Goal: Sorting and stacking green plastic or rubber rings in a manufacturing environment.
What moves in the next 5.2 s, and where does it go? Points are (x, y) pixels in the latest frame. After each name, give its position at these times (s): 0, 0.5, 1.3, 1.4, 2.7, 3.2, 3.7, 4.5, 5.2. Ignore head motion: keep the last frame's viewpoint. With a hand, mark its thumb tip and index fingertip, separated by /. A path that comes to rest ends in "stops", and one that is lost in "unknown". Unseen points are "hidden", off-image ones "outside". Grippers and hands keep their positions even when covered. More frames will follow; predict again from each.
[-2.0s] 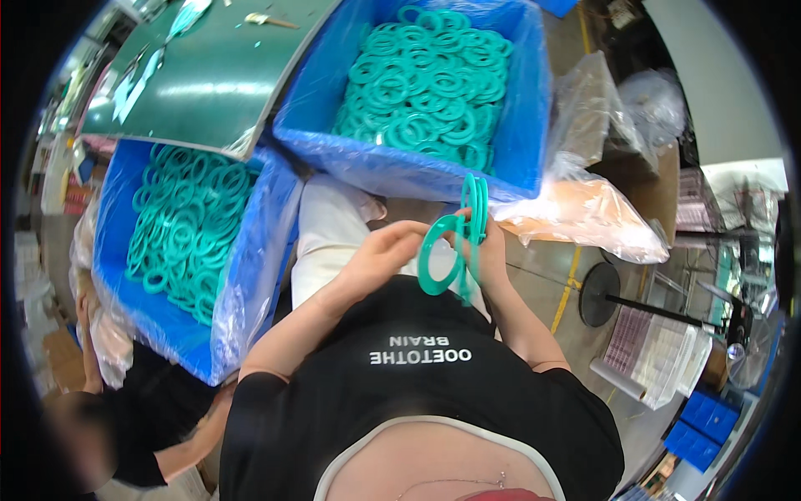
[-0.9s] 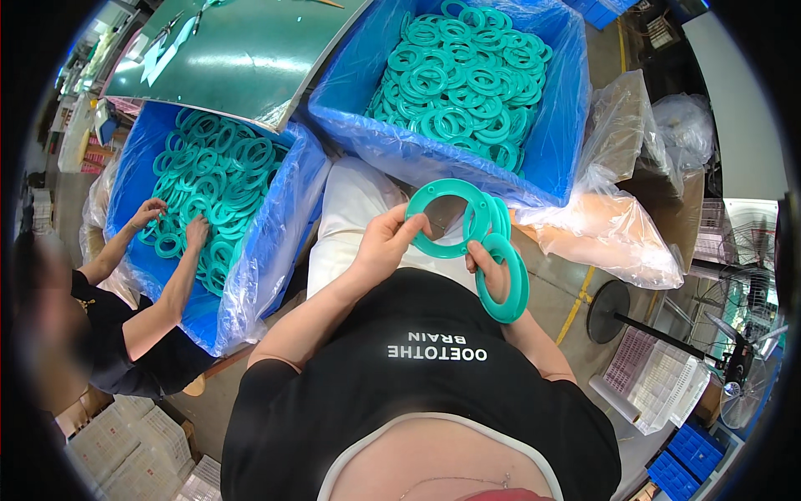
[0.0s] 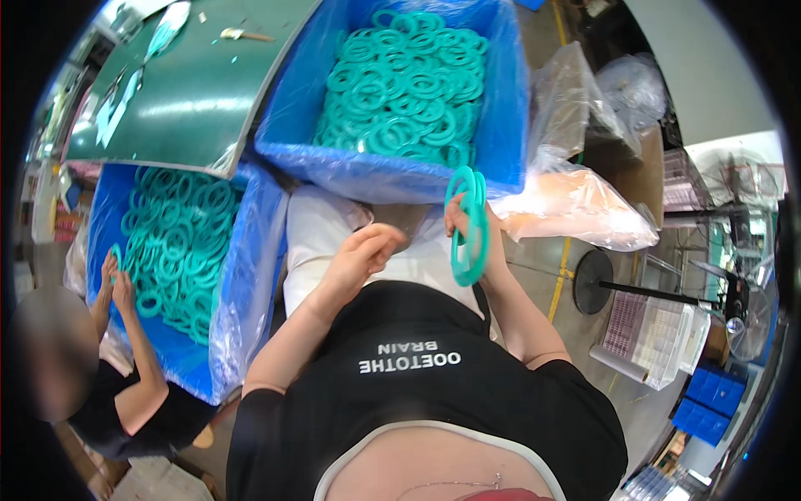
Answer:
small bunch of green rings: (471, 213) (440, 210) (449, 240) (448, 239) (600, 206) (492, 191) (443, 223) (432, 232) (627, 165)
green plastic ring: (463, 232) (424, 243) (401, 259) (401, 257) (575, 149) hidden hidden hidden hidden
green plastic ring: hidden hidden hidden hidden hidden (439, 229) (380, 209) (413, 277) (578, 158)
left hand: (384, 240)/(397, 240) (416, 278)/(416, 260) (385, 238)/(387, 263) (386, 239)/(390, 260) (391, 254)/(406, 248) (403, 238)/(422, 257) (372, 235)/(374, 229) (405, 253)/(403, 255) (393, 246)/(404, 248)
right hand: (458, 204)/(457, 200) (417, 221)/(428, 213) (426, 245)/(428, 249) (427, 241)/(428, 245) (577, 184)/(579, 189) (456, 214)/(476, 203) (443, 221)/(438, 220) (426, 260)/(428, 258) (606, 164)/(605, 163)

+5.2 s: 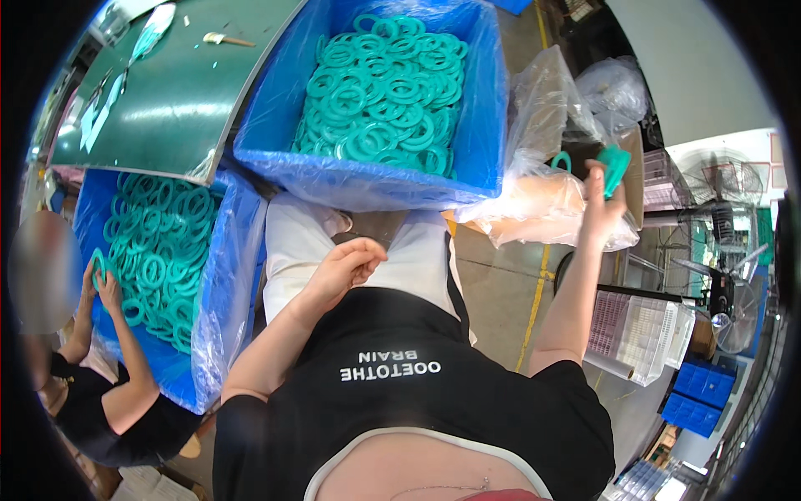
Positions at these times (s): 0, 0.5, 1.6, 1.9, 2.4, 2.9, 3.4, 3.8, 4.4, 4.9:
small bunch of green rings: (611, 170) (417, 225) (411, 240) (408, 241) (437, 229) (422, 214) hidden hidden hidden hidden
green plastic ring: hidden (390, 230) (380, 223) (378, 226) (405, 215) hidden hidden hidden hidden hidden
green plastic ring: hidden hidden hidden hidden hidden hidden (387, 237) (382, 228) (530, 160) hidden
green plastic ring: hidden hidden hidden hidden hidden hidden (433, 209) (415, 228) (525, 188) (398, 251)
left hand: (373, 251)/(384, 253) (362, 232)/(374, 240) (352, 237)/(372, 237) (347, 235)/(362, 241) (346, 226)/(351, 231) (373, 242)/(386, 245) (353, 233)/(366, 242) (359, 245)/(370, 249) (373, 258)/(389, 259) (367, 233)/(389, 251)
right hand: (589, 169)/(588, 168) (405, 252)/(401, 252) (405, 239)/(404, 242) (403, 242)/(401, 245) (443, 232)/(436, 238) (422, 239)/(415, 241) (427, 215)/(420, 218) (408, 229)/(404, 237) (535, 195)/(520, 187) (392, 298)/(398, 264)

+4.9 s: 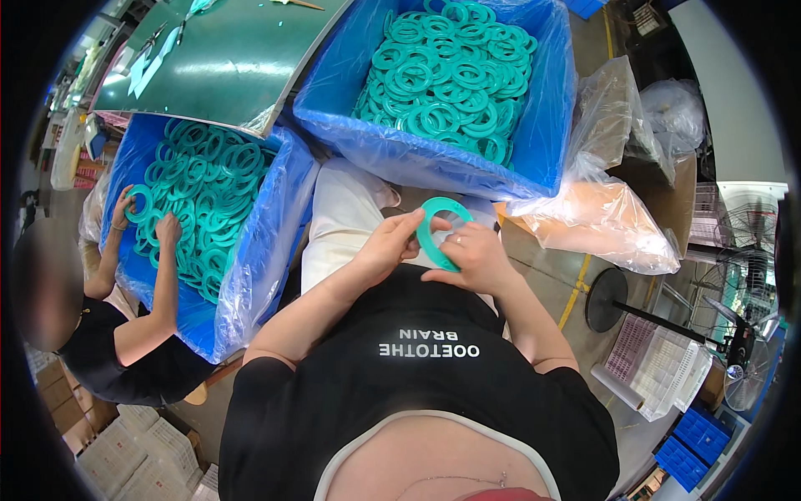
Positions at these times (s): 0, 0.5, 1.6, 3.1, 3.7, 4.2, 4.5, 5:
green plastic ring: (447, 233) (441, 206) (644, 173) hidden hidden hidden hidden hidden
large bunch of green rings: hidden hidden hidden (403, 142) (440, 133) (461, 158) (455, 158) (457, 122)
left hand: (417, 210)/(437, 232) (417, 218)/(434, 218) (415, 224)/(426, 232) (361, 208)/(358, 228) (363, 204)/(360, 224) (364, 204)/(361, 223) unknown
right hand: (434, 279)/(444, 246) (469, 208)/(459, 222) (616, 177)/(596, 157) (414, 155)/(411, 147) (444, 128)/(440, 128) (470, 161)/(457, 137) (459, 158)/(450, 137) (461, 119)/(461, 101)

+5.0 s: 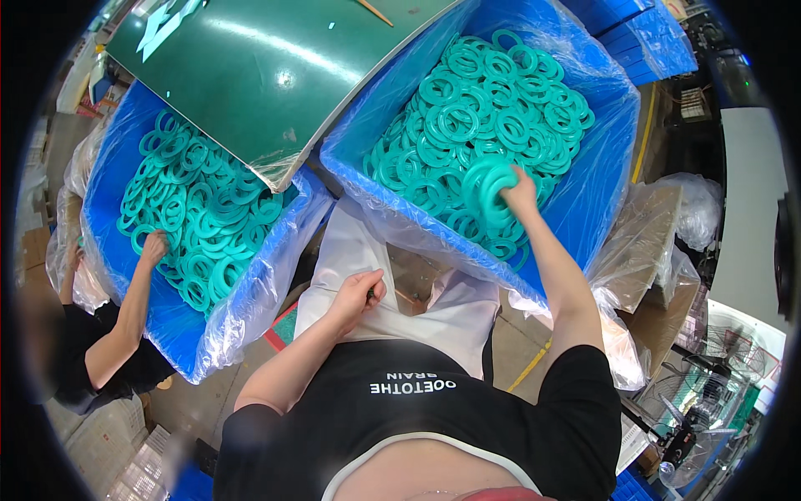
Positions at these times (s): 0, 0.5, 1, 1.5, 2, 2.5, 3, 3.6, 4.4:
large bunch of green rings: (491, 192) (442, 328) (475, 359) (479, 367) (488, 374) (481, 368) (608, 373) (470, 382) (496, 391)
green plastic ring: hidden hidden (435, 307) (423, 352) (435, 348) (436, 336) (650, 328) hidden hidden
left hand: (378, 272)/(373, 293) (417, 312)/(424, 319) (410, 327)/(416, 325) (414, 337)/(410, 347) (405, 343)/(416, 352) (413, 330)/(410, 325) (423, 321)/(429, 334) (438, 345)/(435, 341) (420, 350)/(428, 365)
right hand: (496, 190)/(502, 169) (445, 309)/(453, 282) (461, 335)/(457, 331) (456, 348)/(453, 340) (467, 352)/(466, 349) (458, 348)/(466, 338) (613, 351)/(611, 352) (444, 374)/(431, 356) (482, 378)/(476, 358)

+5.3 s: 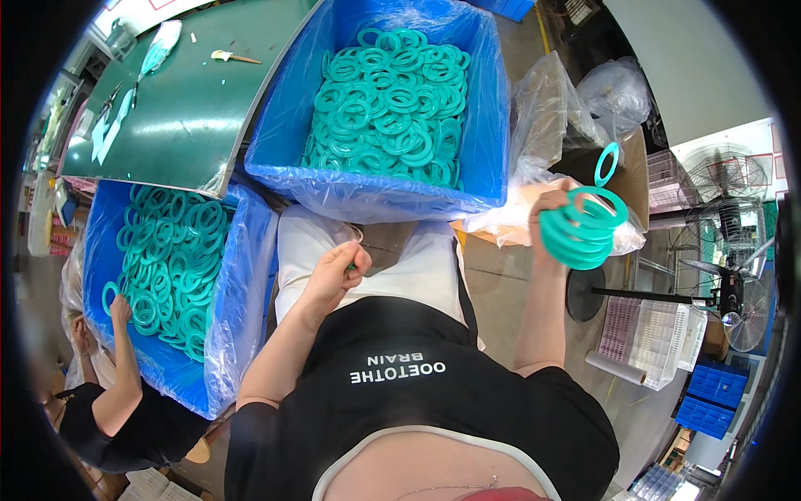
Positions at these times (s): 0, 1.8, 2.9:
large bunch of green rings: (581, 228) (541, 244) (445, 281)
left hand: (353, 242)/(361, 261) (375, 260)/(391, 259) (363, 251)/(381, 260)
right hand: (580, 197)/(570, 184) (516, 218)/(515, 213) (411, 252)/(412, 254)

